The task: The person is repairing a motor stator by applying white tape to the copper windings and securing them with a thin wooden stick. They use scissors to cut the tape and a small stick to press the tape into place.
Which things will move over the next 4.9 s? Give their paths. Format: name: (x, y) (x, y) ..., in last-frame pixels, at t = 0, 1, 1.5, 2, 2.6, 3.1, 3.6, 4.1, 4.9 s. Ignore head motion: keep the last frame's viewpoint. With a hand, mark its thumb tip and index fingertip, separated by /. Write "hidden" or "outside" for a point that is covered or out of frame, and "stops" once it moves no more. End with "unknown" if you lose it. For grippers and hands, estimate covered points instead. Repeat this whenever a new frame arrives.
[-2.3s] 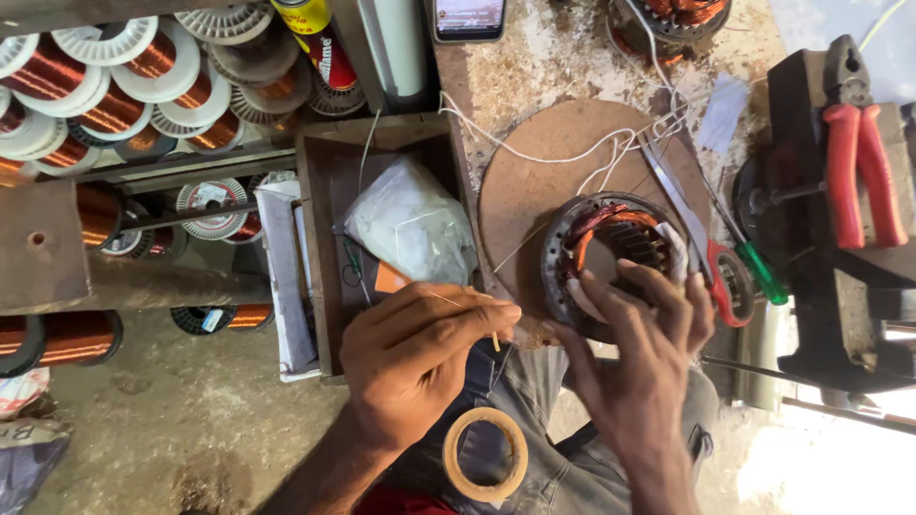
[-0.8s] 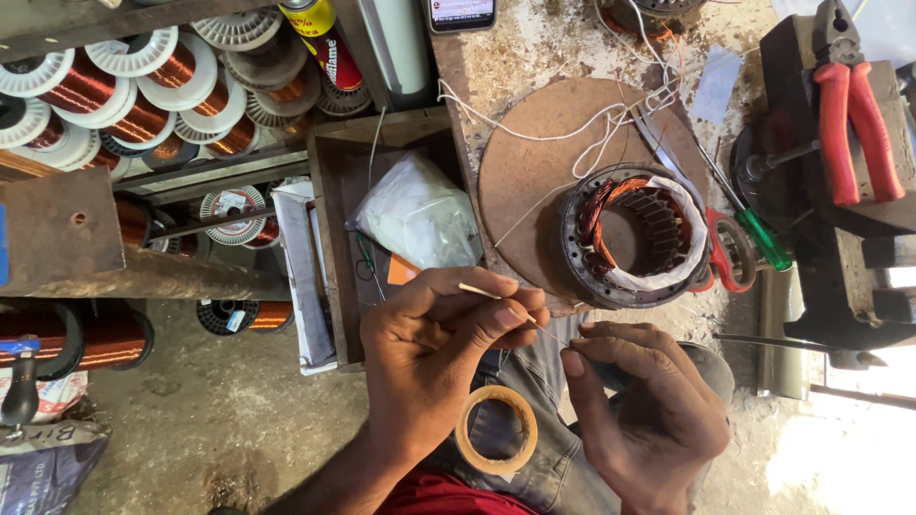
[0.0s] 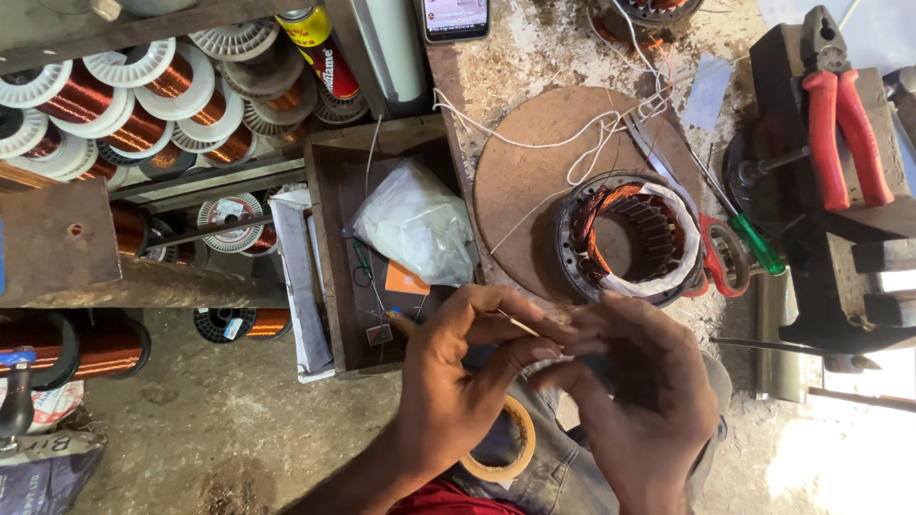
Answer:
short thin pale stick: (522, 326) (589, 289) hidden hidden hidden hidden (652, 316) (643, 309) (630, 299)
left hand: (540, 347)/(539, 325) (577, 342)/(599, 316) (617, 306)/(637, 294) (617, 291)/(648, 272) (631, 296)/(660, 276) (616, 305)/(648, 292) (602, 319)/(652, 307) (612, 331)/(652, 318) (496, 247)/(489, 225)
right hand: (561, 360)/(603, 307) (654, 430)/(654, 425) (646, 372)/(677, 340) (710, 300)/(722, 292) (732, 310)/(737, 299) (632, 325)/(643, 310) (665, 326)/(675, 313) (646, 333)/(646, 309) (731, 281)/(734, 265)

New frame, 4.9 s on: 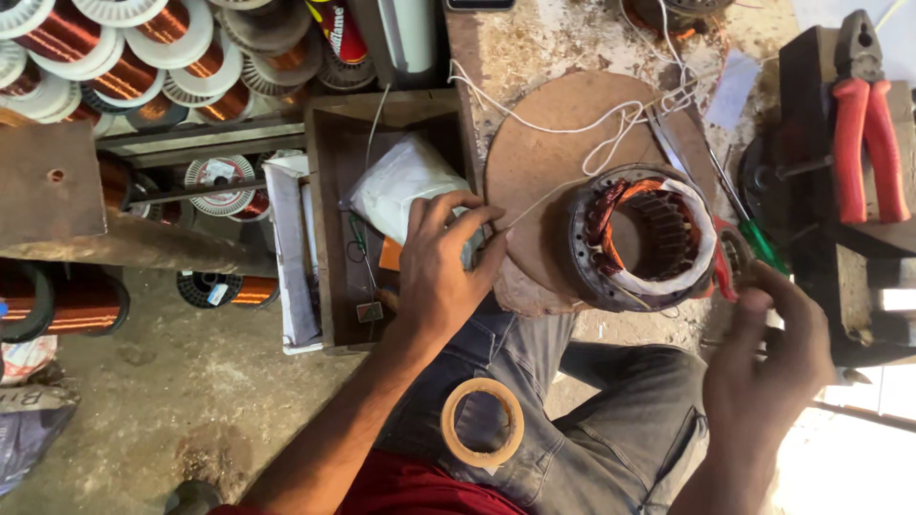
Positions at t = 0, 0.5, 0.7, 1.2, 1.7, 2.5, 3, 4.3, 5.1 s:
red-handled scissors: (713, 225) (686, 323) (669, 368) (485, 345) (483, 317) (622, 373) (707, 274) (725, 216) (725, 216)
long thin pale stick: (527, 212) (464, 176) (467, 174) (517, 242) (511, 255) (529, 213) hidden (534, 182) (534, 182)
short thin pale stick: hidden hidden hidden hidden hidden (469, 176) (618, 254) (505, 327) (478, 244)
left hand: (503, 234)/(498, 211) (423, 215)/(421, 200) (420, 208)/(420, 194) (451, 240)/(433, 211) (461, 264)/(455, 219) (481, 179)/(486, 180) (608, 239)/(609, 228) (502, 306)/(516, 312) (479, 255)/(485, 237)
right hand: (738, 287)/(742, 271) (673, 346)/(699, 336) (642, 398)/(659, 385) (468, 445)/(466, 392) (443, 395)/(459, 373) (555, 440)/(563, 417) (696, 331)/(722, 308) (556, 318)/(568, 283) (556, 302)/(570, 291)

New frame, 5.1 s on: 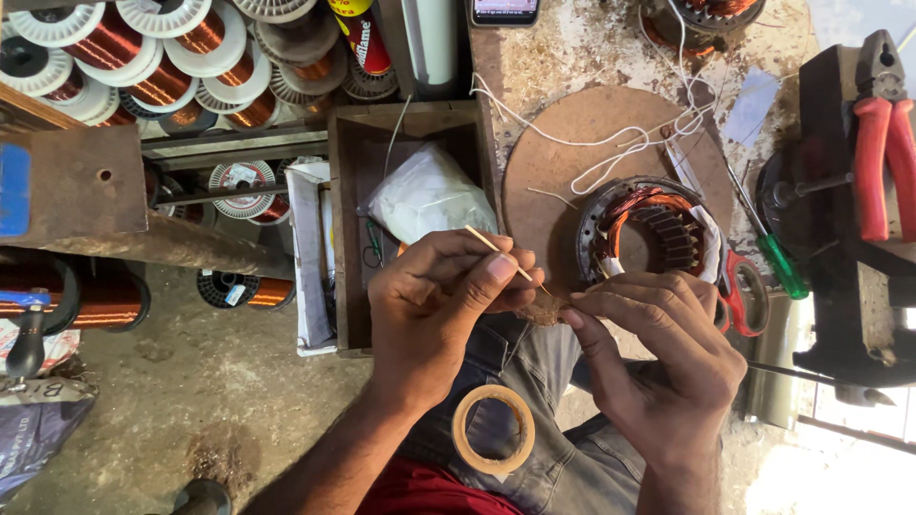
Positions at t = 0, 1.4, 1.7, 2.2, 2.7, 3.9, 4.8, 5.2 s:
short thin pale stick: (499, 253) hidden hidden (639, 291) (567, 203) (576, 227) (628, 267) (625, 269)
left hand: (500, 263)/(506, 246) (610, 308)/(630, 279) (595, 284)/(626, 267) (598, 302)/(637, 263) (562, 216)/(568, 201) (580, 245)/(579, 225) (579, 283)/(631, 256) (579, 287)/(627, 255)
right hand: (573, 310)/(587, 300) (645, 314)/(663, 293) (751, 342)/(748, 357) (645, 315)/(670, 290) (588, 276)/(615, 234) (607, 249)/(642, 213) (759, 350)/(767, 355) (711, 344)/(720, 346)

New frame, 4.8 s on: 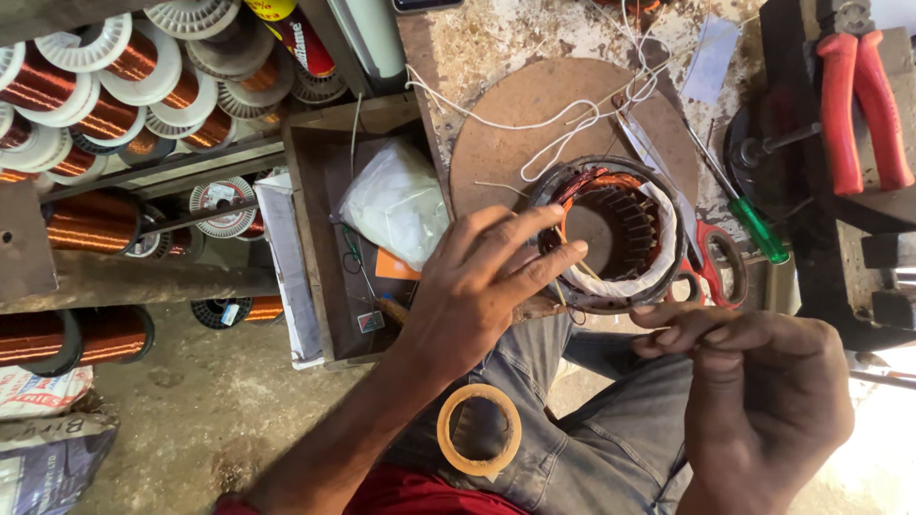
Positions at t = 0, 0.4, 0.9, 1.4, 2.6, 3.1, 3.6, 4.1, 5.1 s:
red-handled scissors: (688, 222) (688, 222) (688, 222) (688, 222) (688, 222) (688, 222) (688, 222) (688, 222) (693, 247)
long thin pale stick: (499, 186) (499, 186) (499, 186) (499, 186) (499, 186) (499, 186) (499, 186) (499, 186) (485, 208)
left hand: (532, 278)/(578, 245) (530, 283)/(572, 245) (519, 264)/(535, 222) (589, 325)/(603, 300) (585, 320)/(596, 292) (602, 310)/(598, 286) (604, 301)/(607, 273) (567, 302)/(620, 282) (463, 206)/(460, 191)
right hand: (711, 338)/(722, 341) (675, 328)/(684, 329) (604, 345)/(625, 319) (634, 338)/(647, 327) (646, 321)/(662, 299) (658, 290)/(669, 285) (645, 285)/(656, 271) (622, 300)/(633, 265) (669, 303)/(689, 290)

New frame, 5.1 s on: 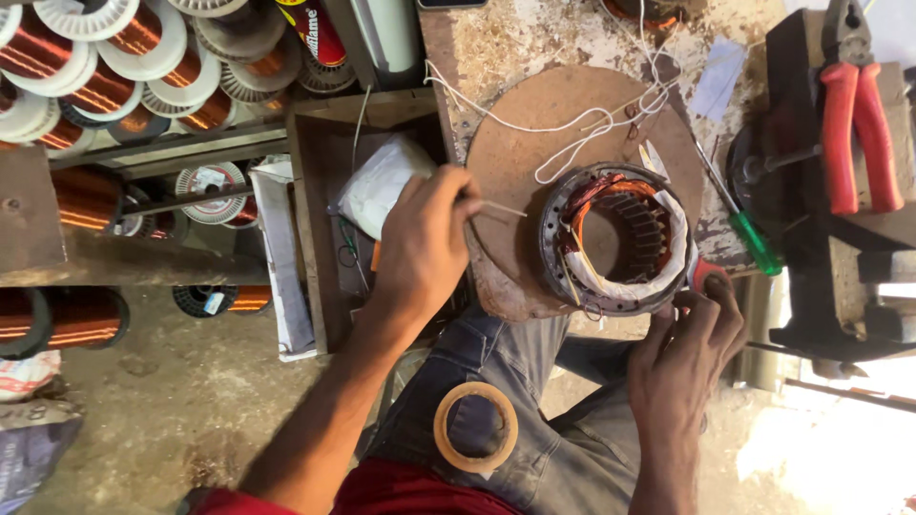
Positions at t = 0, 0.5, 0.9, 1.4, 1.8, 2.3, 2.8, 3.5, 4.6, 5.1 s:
red-handled scissors: (693, 257) (618, 399) (629, 443) (659, 413) (694, 222) (689, 204) stops
long thin pale stick: (499, 207) (637, 432) (674, 405) (651, 396) (594, 401) (548, 366) (518, 345) (559, 323) (606, 369) hidden
left hand: (477, 204)/(475, 190) (594, 406)/(605, 396) (668, 414)/(658, 342) (652, 406)/(643, 343) (596, 407)/(585, 340) (545, 374)/(547, 325) (521, 360)/(538, 341) (560, 337)/(565, 312) (616, 389)/(617, 365) (686, 334)/(691, 308)
right hand: (666, 310)/(686, 298) (579, 419)/(593, 417) (566, 511)/(574, 437) (599, 451)/(605, 438) (685, 308)/(720, 255) (601, 315)/(635, 275) (591, 328)/(618, 303) (627, 387)/(646, 378) (613, 390)/(667, 344) (858, 433)/(848, 431)

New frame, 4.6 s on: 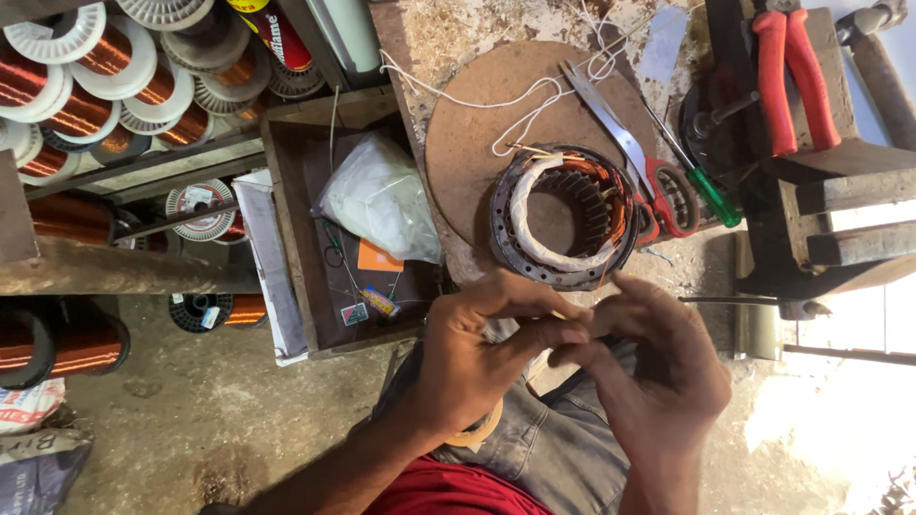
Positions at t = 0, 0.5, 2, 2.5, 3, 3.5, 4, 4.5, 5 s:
red-handled scissors: (640, 164) (640, 164) (640, 164) (640, 164) (640, 164) (640, 164) (640, 164) (641, 160) (662, 229)
long thin pale stick: (561, 316) hidden hidden hidden hidden (591, 265) (594, 274) (599, 265) (599, 265)
left hand: (573, 336)/(570, 311) (636, 278)/(639, 253) (612, 296)/(613, 235) (547, 284)/(616, 240) (560, 300)/(574, 279) (564, 292)/(581, 280) (539, 325)/(594, 298) (572, 327)/(576, 303) (560, 331)/(584, 310)
right hand: (573, 339)/(617, 288) (792, 345)/(785, 345) (640, 272)/(643, 250) (520, 328)/(526, 319) (560, 351)/(567, 341) (600, 312)/(611, 294) (585, 333)/(595, 321) (654, 246)/(662, 211) (682, 284)/(689, 273)

